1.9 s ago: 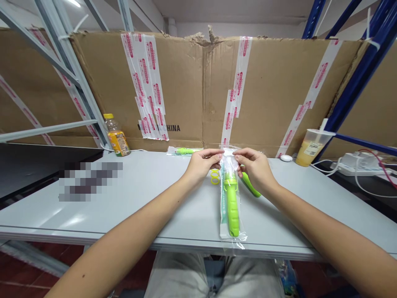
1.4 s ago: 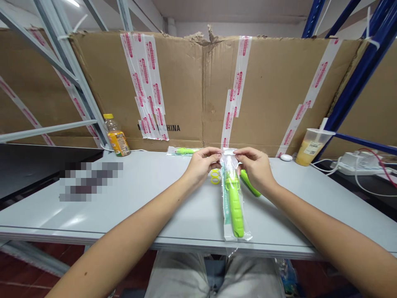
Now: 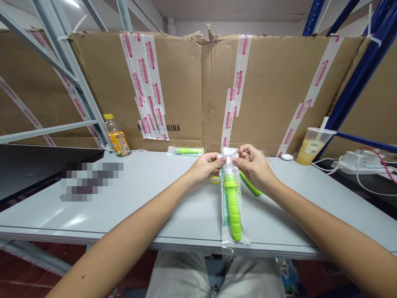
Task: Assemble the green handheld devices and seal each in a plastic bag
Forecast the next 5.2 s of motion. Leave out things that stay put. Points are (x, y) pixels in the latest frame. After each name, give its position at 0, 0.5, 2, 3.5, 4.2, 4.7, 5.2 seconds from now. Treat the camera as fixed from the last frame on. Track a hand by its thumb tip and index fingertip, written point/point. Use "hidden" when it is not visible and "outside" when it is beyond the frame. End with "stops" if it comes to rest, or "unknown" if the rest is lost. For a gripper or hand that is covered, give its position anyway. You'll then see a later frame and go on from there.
green device in clear bag: (233, 201) (234, 203) (186, 148) (186, 158) stops
green device handle: hidden hidden hidden (265, 177) (265, 177) (266, 176) (254, 160)
yellow ring: (215, 180) (215, 180) (215, 180) (215, 180) (215, 180) (216, 180) (207, 152)
left hand: (229, 158)/(224, 164) (228, 160)/(221, 165) (166, 142)/(167, 142) (186, 160)/(185, 163) (197, 162)/(200, 165) (216, 185)/(217, 184) (208, 148)/(202, 154)
right hand: (233, 160)/(241, 154) (234, 161)/(237, 166) (239, 150)/(239, 155) (245, 149)/(248, 152) (259, 156)/(261, 159) (257, 170)/(261, 163) (247, 154)/(248, 134)

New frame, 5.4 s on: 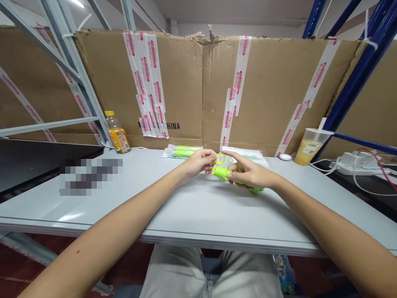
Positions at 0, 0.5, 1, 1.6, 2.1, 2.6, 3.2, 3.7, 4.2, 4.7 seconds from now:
green device handle: (234, 176) (238, 172) (238, 166) (239, 171) (232, 172) (236, 169) (236, 169) (246, 163) (247, 165) (243, 173)
yellow ring: (220, 160) (220, 160) (225, 148) (225, 156) (214, 168) (220, 162) (222, 158) (234, 146) (237, 147) (227, 160)
white tip with red dot: (223, 174) (223, 174) (223, 174) (223, 174) (223, 174) (223, 174) (223, 174) (223, 174) (222, 172) (217, 155)
left hand: (220, 156)/(215, 161) (221, 155)/(215, 162) (225, 153)/(220, 157) (227, 157)/(225, 161) (215, 159)/(215, 166) (230, 167)/(232, 156) (223, 150)/(217, 162) (221, 167)/(224, 164) (225, 175)/(225, 171) (213, 149)/(209, 151)
right hand: (229, 176)/(221, 153) (226, 166)/(222, 160) (228, 150)/(229, 146) (225, 161)/(227, 150) (226, 175)/(221, 160) (228, 171)/(228, 162) (228, 167)/(222, 157) (242, 150)/(232, 153) (243, 148)/(232, 155) (232, 163)/(233, 169)

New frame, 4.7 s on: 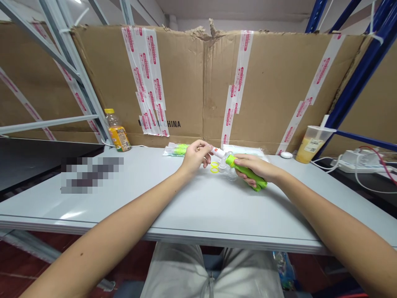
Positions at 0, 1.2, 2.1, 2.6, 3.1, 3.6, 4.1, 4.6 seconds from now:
yellow ring: (228, 158) (239, 146) (239, 146) (228, 159) (229, 160) hidden hidden hidden
white tip with red dot: (218, 152) (235, 138) (234, 139) (223, 154) (223, 154) hidden hidden hidden
clear plastic cap: hidden (231, 171) (212, 150) (214, 148) (219, 150) (216, 157) (216, 160) (218, 163)
left hand: (214, 147)/(210, 149) (231, 183)/(235, 166) (227, 160)/(213, 147) (227, 155)/(210, 145) (228, 158)/(214, 145) (226, 152)/(215, 152) (214, 143)/(207, 160) (221, 153)/(217, 159)
right hand: (233, 161)/(234, 167) (243, 150)/(235, 144) (242, 149)/(235, 145) (229, 163)/(227, 161) (228, 162)/(227, 157) (226, 169)/(225, 159) (226, 170)/(224, 160) (229, 172)/(222, 160)

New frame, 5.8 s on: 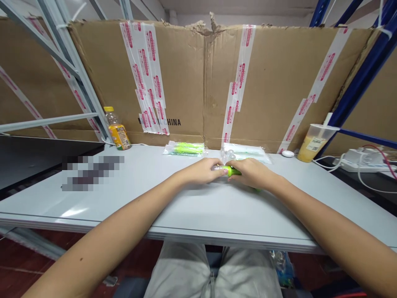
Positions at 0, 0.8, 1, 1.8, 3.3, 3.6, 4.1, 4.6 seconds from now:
green device handle: (239, 172) (240, 169) (239, 170) (237, 168) (230, 142) (229, 142) (228, 141) (224, 142)
clear plastic cap: (220, 170) (219, 166) hidden hidden (207, 149) (206, 149) hidden hidden
left hand: (228, 172)/(225, 172) (229, 167)/(221, 174) (229, 164)/(221, 177) (223, 170)/(221, 167) (214, 153)/(212, 146) (215, 153)/(213, 147) (214, 152)/(212, 146) (209, 152)/(207, 144)
right hand: (230, 179)/(227, 169) (230, 173)/(227, 159) (229, 172)/(231, 167) (231, 169)/(234, 167) (265, 156)/(261, 153) (260, 161)/(259, 155) (258, 152)/(256, 147) (251, 152)/(248, 144)

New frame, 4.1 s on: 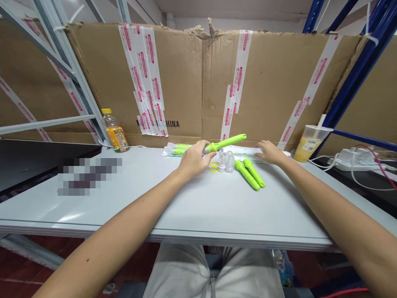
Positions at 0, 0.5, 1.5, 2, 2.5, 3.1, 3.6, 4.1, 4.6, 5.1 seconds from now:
green device handle: (227, 142) (222, 143) (202, 137) (214, 140) (224, 145) (228, 147) (230, 147) (232, 148) (234, 151) (237, 148)
clear plastic cap: hidden hidden hidden hidden hidden (204, 145) (206, 145) (209, 147) (213, 150) (216, 146)
clear plastic bag: (245, 152) (242, 149) (240, 141) (234, 145) (230, 146) stops
left hand: (213, 153)/(211, 147) (208, 153)/(206, 145) (188, 143)/(190, 135) (197, 148)/(199, 140) (202, 149)/(210, 140) (206, 150)/(209, 143) (206, 148)/(208, 143) (207, 150)/(208, 144) (213, 153)/(213, 145) (206, 147)/(209, 143)
right hand: (256, 153)/(253, 148) (249, 153)/(246, 144) (251, 148)/(248, 135) (246, 152)/(239, 138) (237, 153)/(236, 141) (238, 153)/(237, 144) (237, 154)/(238, 144) (236, 155)/(237, 144) (233, 157)/(234, 146) (235, 153)/(237, 144)

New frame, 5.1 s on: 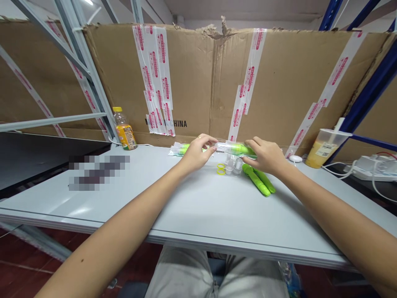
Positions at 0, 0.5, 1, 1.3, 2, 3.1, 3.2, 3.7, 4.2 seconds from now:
green device handle: (247, 151) (248, 156) (231, 177) (228, 190) (230, 198) (231, 199) (231, 199) (233, 199) (234, 198)
clear plastic cap: (225, 147) (230, 150) (220, 146) (227, 156) (230, 161) stops
clear plastic bag: (241, 151) (242, 153) (228, 170) (229, 182) (230, 191) (232, 192) stops
left hand: (215, 148)/(218, 144) (224, 147)/(226, 146) (219, 140)/(211, 130) (226, 151)/(217, 134) (229, 157)/(225, 149) (228, 153)/(227, 152) (228, 153)/(227, 151) (224, 156)/(226, 154) (223, 155)/(224, 154)
right hand: (244, 156)/(246, 146) (239, 157)/(240, 148) (217, 162)/(227, 156) (228, 149)/(230, 155) (232, 151)/(234, 158) (234, 153)/(232, 153) (235, 153)/(232, 152) (238, 158)/(238, 157) (237, 157)/(236, 155)

